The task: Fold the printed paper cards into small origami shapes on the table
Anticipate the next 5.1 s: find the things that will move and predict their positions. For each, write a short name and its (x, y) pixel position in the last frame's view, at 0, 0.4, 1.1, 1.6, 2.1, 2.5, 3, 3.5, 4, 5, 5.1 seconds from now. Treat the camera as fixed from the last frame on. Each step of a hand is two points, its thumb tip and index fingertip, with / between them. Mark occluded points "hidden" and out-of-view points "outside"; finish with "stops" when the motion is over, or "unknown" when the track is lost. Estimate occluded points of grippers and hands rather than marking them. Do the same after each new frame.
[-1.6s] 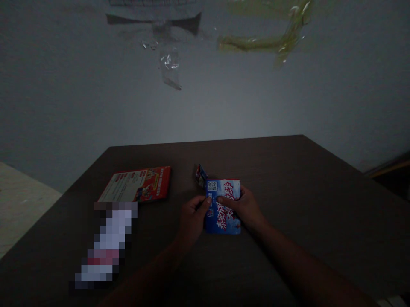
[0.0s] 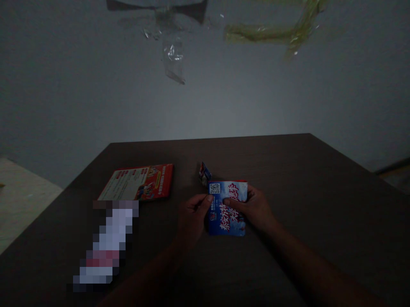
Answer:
blue printed paper card: (227, 208) (227, 208) (226, 210) (230, 215) (229, 218) (230, 219) (230, 220) (230, 220) (230, 220) (227, 220) (226, 219)
left hand: (212, 197)/(215, 200) (212, 197)/(215, 200) (206, 192)/(208, 194) (212, 194)/(212, 197) (212, 197)/(211, 202) stops
right hand: (226, 202)/(229, 195) (225, 201)/(229, 195) (223, 204)/(226, 196) (225, 205)/(228, 197) (226, 206)/(235, 180) (228, 207)/(231, 181) (228, 208)/(229, 183) (228, 206)/(229, 182) (228, 207)/(228, 183) (224, 218)/(223, 218) (227, 218)/(226, 219)

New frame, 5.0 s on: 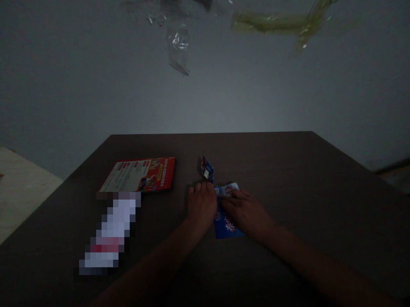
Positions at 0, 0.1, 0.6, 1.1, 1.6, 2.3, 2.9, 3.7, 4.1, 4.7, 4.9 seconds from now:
left hand: (212, 192)/(212, 192) (212, 192)/(212, 193) (213, 192)/(211, 192) (212, 191)/(210, 191) (233, 215)/(237, 209) stops
right hand: (225, 211)/(224, 210) (227, 211)/(227, 212) (248, 211)/(242, 207) (246, 203)/(244, 203) (247, 205)/(241, 201) (242, 194)/(238, 190) (242, 197)/(237, 190) (244, 200)/(241, 198) stops

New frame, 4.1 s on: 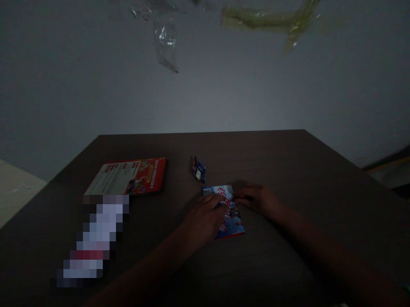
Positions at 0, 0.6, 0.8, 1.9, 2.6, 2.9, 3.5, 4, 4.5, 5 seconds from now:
right hand: (236, 201)/(234, 198) (236, 201)/(234, 199) (237, 203)/(234, 199) (240, 208)/(234, 198) (236, 201)/(232, 195) (237, 205)/(232, 195) (238, 209)/(232, 194) (238, 213)/(233, 194) (242, 226)/(233, 193) (239, 219)/(232, 191)

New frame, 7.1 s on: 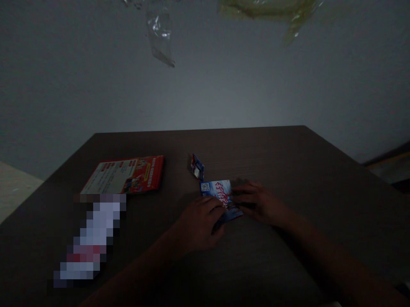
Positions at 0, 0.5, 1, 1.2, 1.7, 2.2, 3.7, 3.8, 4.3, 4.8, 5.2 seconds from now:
blue printed paper card: (222, 200) (224, 194) (231, 197) (230, 196) (229, 196) (232, 205) (230, 206) (230, 205) (226, 193) (227, 191) (229, 191)
left hand: (225, 226)/(228, 212) (217, 209)/(220, 203) (216, 200)/(216, 207) (213, 197)/(215, 202) (209, 195)/(212, 196) (212, 213)/(230, 200) (231, 226)/(232, 207) (229, 224)/(233, 205) (223, 212)/(229, 210) (219, 205)/(224, 211) (219, 204)/(222, 213)
right hand: (240, 210)/(231, 203) (246, 199)/(237, 195) (247, 190)/(246, 190) (246, 191)/(244, 191) (245, 191)/(242, 193) (245, 194)/(243, 196) (240, 216)/(235, 204) (240, 216)/(235, 205) (238, 211)/(233, 203) (244, 202)/(261, 217) (246, 199)/(265, 212)

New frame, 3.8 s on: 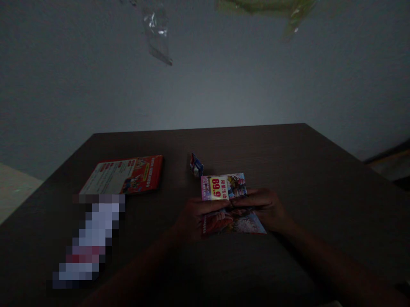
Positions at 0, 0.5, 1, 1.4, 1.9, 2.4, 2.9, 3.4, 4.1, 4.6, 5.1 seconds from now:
blue printed paper card: (229, 205) (225, 193) (226, 191) (228, 190) (227, 194) (216, 223) (219, 222) (222, 221) (220, 213) stops
left hand: (228, 224)/(232, 204) (222, 212)/(228, 210) (218, 204)/(224, 211) (218, 203)/(221, 212) (197, 186)/(203, 198) (218, 200)/(219, 198) (220, 199)/(220, 200) (220, 199)/(219, 200) (216, 196)/(213, 199) stops
right hand: (240, 216)/(234, 204) (237, 211)/(232, 203) (243, 202)/(260, 216) (245, 198)/(264, 211) (247, 197)/(263, 211) (228, 212)/(244, 221) (227, 206)/(232, 214) (229, 203)/(229, 208) (226, 198)/(224, 193) (228, 199)/(223, 191) (228, 197)/(222, 189)

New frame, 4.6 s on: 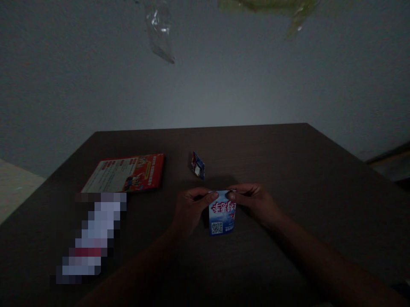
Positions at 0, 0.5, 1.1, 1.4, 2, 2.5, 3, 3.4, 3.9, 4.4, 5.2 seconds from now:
blue printed paper card: (222, 212) (221, 212) (220, 212) (220, 213) (220, 213) (219, 213) (241, 229) (232, 254) (227, 213) (225, 182) (234, 203)
left hand: (217, 194)/(216, 198) (216, 194)/(215, 197) (215, 194)/(213, 197) (215, 195)/(213, 197) (214, 194)/(213, 198) (215, 195)/(213, 198) (216, 196)/(217, 198) (230, 227)/(231, 212) (217, 198)/(217, 198) (204, 186)/(205, 184) (212, 198)/(219, 190)
right hand: (230, 197)/(225, 190) (231, 196)/(224, 188) (233, 194)/(231, 190) (232, 195)/(230, 190) (232, 195)/(231, 191) (232, 195)/(232, 191) (232, 192)/(231, 186) (235, 183)/(232, 184) (244, 174)/(236, 181) (236, 185)/(239, 194) (239, 199)/(235, 189)

